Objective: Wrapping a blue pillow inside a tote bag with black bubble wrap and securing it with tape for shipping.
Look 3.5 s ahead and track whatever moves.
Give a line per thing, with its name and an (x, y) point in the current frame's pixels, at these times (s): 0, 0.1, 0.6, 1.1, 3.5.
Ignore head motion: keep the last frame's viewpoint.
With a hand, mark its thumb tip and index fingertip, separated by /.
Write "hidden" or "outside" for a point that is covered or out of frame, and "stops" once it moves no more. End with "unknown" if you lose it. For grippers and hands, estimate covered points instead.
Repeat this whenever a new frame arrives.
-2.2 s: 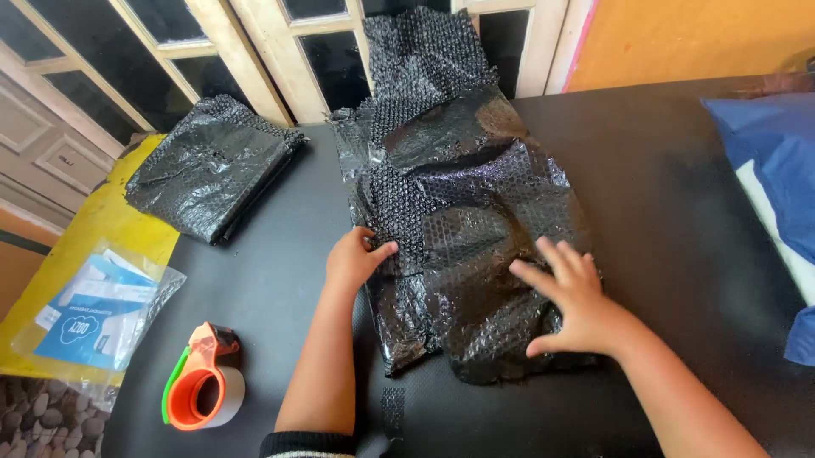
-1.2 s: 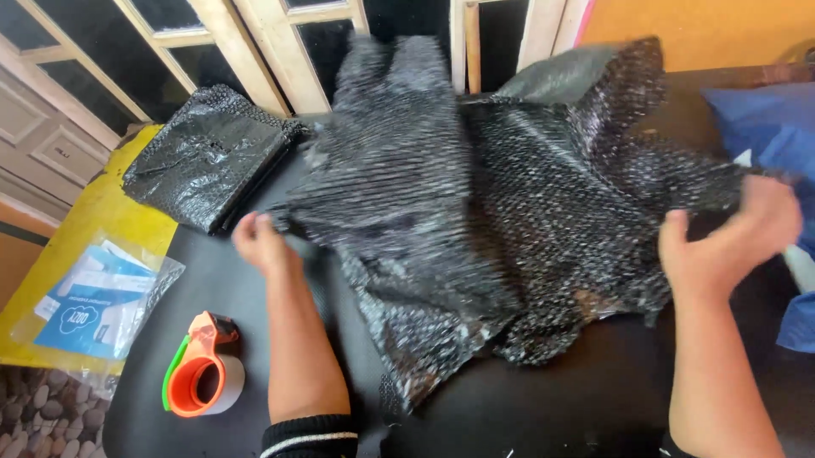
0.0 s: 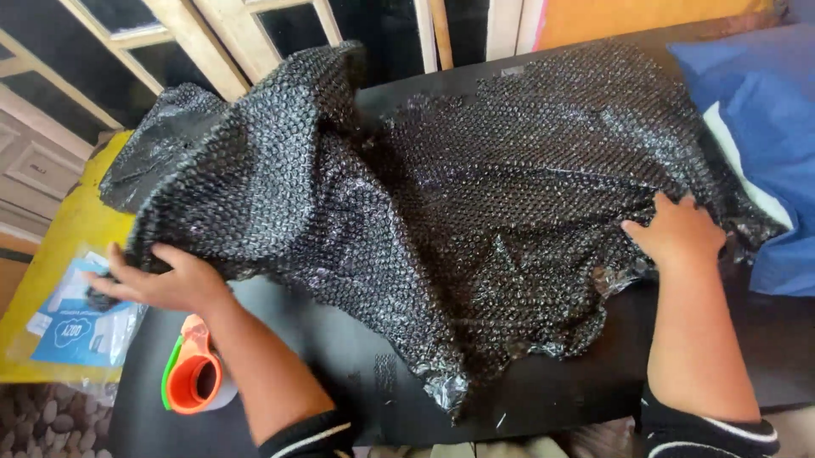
large black bubble wrap sheet: (427, 223) (408, 222) (384, 262) (415, 262) (436, 432)
blue tote bag with pillow inside: (770, 146) (770, 146) (770, 146) (770, 146) (527, 208)
left hand: (151, 256)/(115, 245) (128, 252)/(93, 240) (87, 348)/(33, 354) (391, 355)/(381, 285) (224, 350)/(219, 321)
right hand: (622, 221)/(661, 193) (604, 222)/(619, 174) (580, 251)/(603, 218) (655, 262)/(687, 217) (773, 242)/(753, 210)

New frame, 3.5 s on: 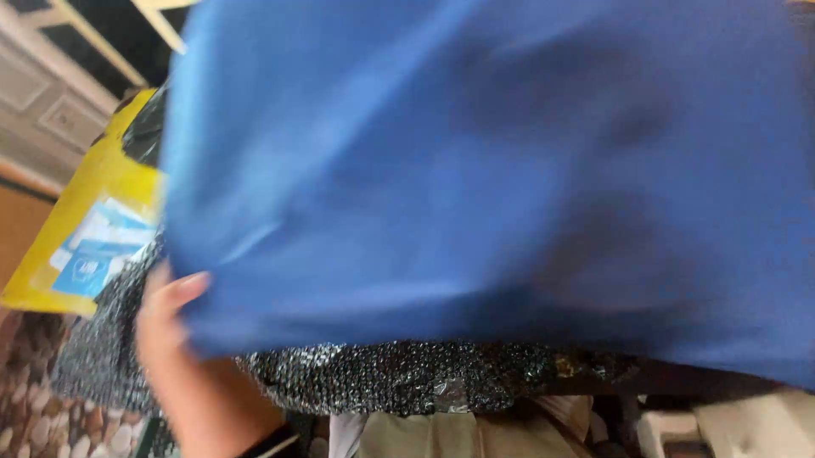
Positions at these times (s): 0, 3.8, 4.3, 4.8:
large black bubble wrap sheet: (407, 371) (368, 171) (523, 309) (523, 309)
blue tote bag with pillow inside: (509, 178) (598, 201) (598, 187) (537, 184)
left hand: (226, 277)/(224, 254) (341, 102)/(313, 96) (449, 204)/(431, 194) (363, 209)/(346, 192)

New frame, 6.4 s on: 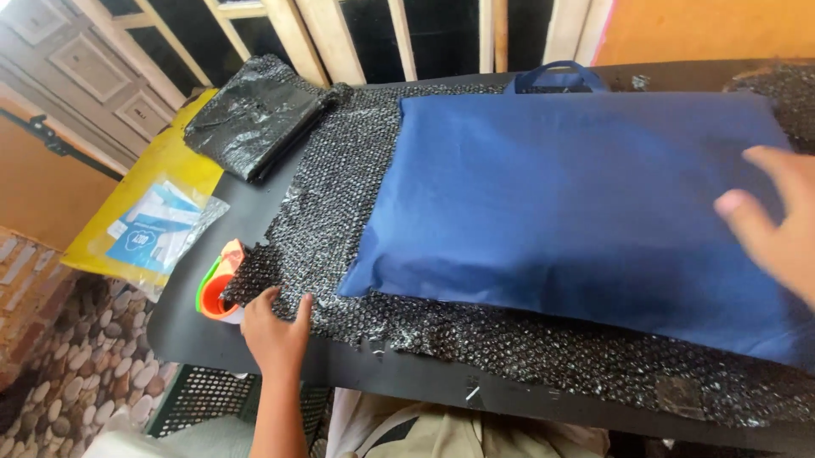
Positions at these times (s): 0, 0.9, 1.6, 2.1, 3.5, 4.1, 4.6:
large black bubble wrap sheet: (535, 346) (458, 320) (456, 323) (449, 207) (472, 258) (480, 354) (370, 275)
blue tote bag with pillow inside: (586, 210) (586, 210) (586, 210) (586, 210) (607, 202) (526, 220) (547, 218)
left hand: (308, 297)/(279, 290) (315, 318)/(273, 294) (263, 276)/(262, 273) (466, 300)/(473, 294) (394, 216)/(387, 181) (325, 264)/(323, 227) (330, 265)/(320, 223)
right hand: (689, 217)/(711, 165) (484, 284)/(498, 231) (490, 280)/(494, 238) (497, 277)/(503, 238) unknown

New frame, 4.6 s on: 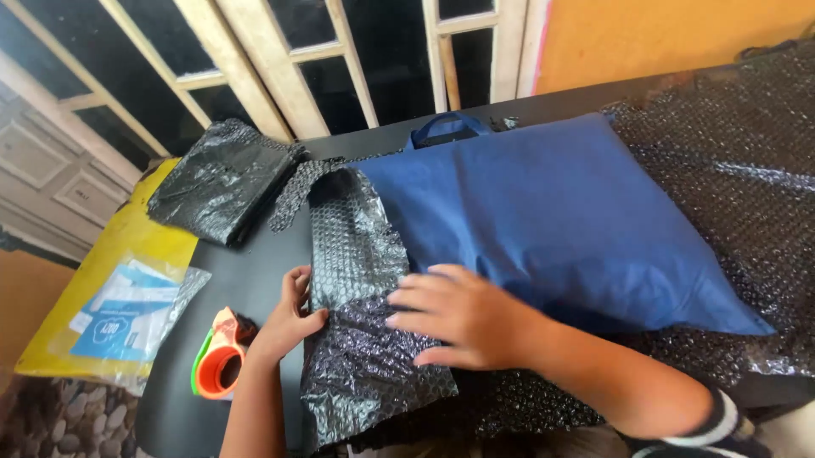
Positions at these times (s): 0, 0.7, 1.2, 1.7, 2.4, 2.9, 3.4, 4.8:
large black bubble wrap sheet: (376, 312) (357, 261) (361, 249) (354, 251) (363, 227) (708, 199) (775, 211) (619, 241)
left hand: (329, 311)/(311, 271) (314, 158)/(288, 146) (331, 119)/(343, 119) (308, 161)/(310, 167) (339, 128)/(319, 110) (357, 259)/(336, 213) (380, 271)/(353, 221) (393, 272)/(375, 226)
right hand: (414, 354)/(393, 312) (403, 326)/(386, 302) (402, 322)/(385, 299) (401, 317)/(384, 294) (408, 297)/(393, 297) (518, 221)/(493, 211) (651, 226)/(640, 217) (593, 379)/(567, 379)

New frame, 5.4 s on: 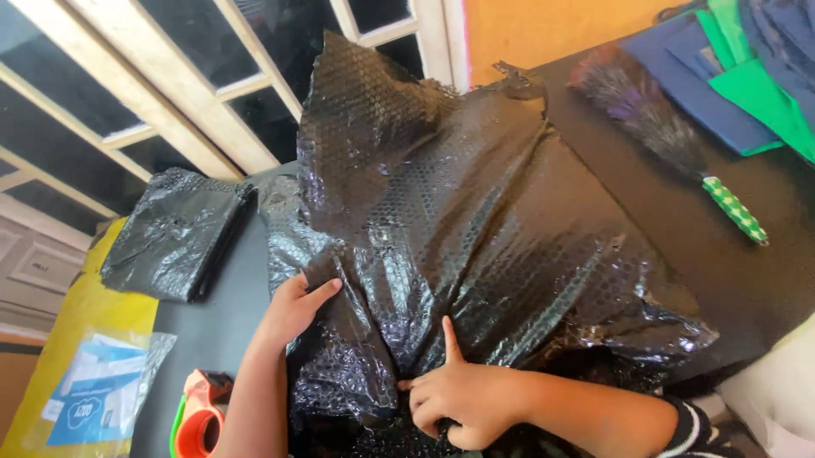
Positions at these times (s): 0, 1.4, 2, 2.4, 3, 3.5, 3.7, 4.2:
large black bubble wrap sheet: (484, 242) (455, 290) (453, 278) (457, 277) (454, 277) (449, 283) (446, 281) (448, 272)
left hand: (338, 280)/(301, 296) (326, 308)/(313, 304) (327, 309)/(336, 283) (328, 316)/(338, 290) stops
right hand: (453, 423)/(445, 441) (668, 356)/(642, 339) (675, 369)/(646, 343) (681, 374)/(649, 343) (575, 354)/(617, 274) (637, 335)/(620, 349) (632, 347)/(620, 352) (618, 343)/(612, 348)

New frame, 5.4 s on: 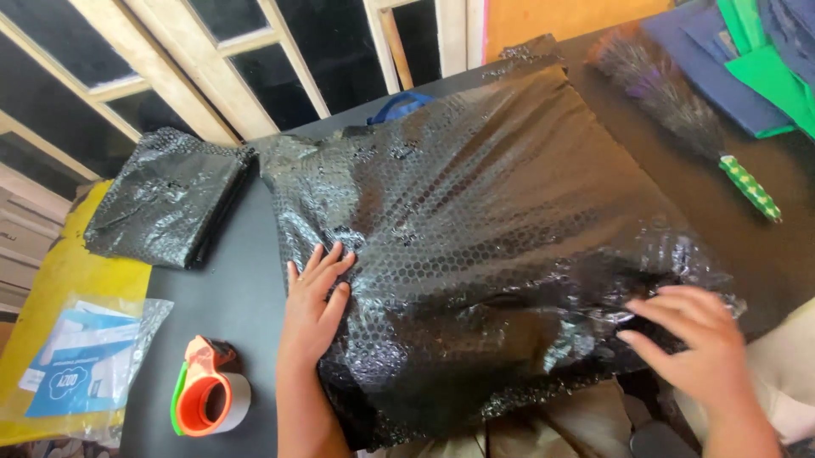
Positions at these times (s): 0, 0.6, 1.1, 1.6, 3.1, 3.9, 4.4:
large black bubble wrap sheet: (471, 248) (466, 227) (461, 211) (452, 178) (475, 217) (497, 214) (493, 206)
blue tote bag with pillow inside: (402, 107) (402, 107) (396, 92) (403, 63) (306, 220) (407, 343) (410, 349)
left hand: (346, 281)/(355, 257) (312, 291)/(317, 258) (340, 306)/(298, 259) (332, 280)/(290, 250) (389, 352)/(370, 306) (603, 378)/(591, 311) (264, 184)/(249, 170)
right hand: (628, 328)/(632, 306) (492, 324)/(495, 247) (485, 283)/(476, 214) (461, 248)/(459, 174) (643, 296)/(641, 239) (680, 175)/(725, 133) (593, 316)/(611, 267)

